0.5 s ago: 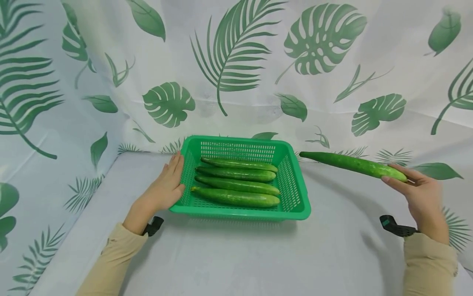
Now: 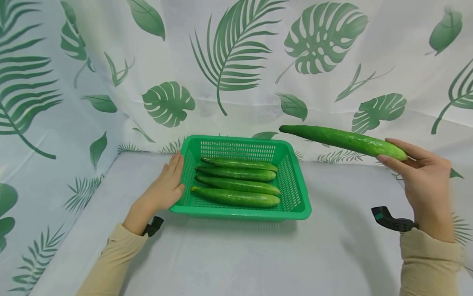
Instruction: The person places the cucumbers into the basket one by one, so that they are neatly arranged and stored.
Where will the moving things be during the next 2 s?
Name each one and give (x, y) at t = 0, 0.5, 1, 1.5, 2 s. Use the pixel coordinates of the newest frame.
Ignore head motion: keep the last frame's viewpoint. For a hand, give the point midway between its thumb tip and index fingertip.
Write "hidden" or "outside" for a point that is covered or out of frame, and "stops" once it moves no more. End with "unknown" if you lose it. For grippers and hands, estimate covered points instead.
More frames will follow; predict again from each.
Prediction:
long green cucumber: (344, 141) (274, 153) (241, 196) (238, 202) hidden
right hand: (390, 149) (321, 157) (278, 189) (273, 199) unknown

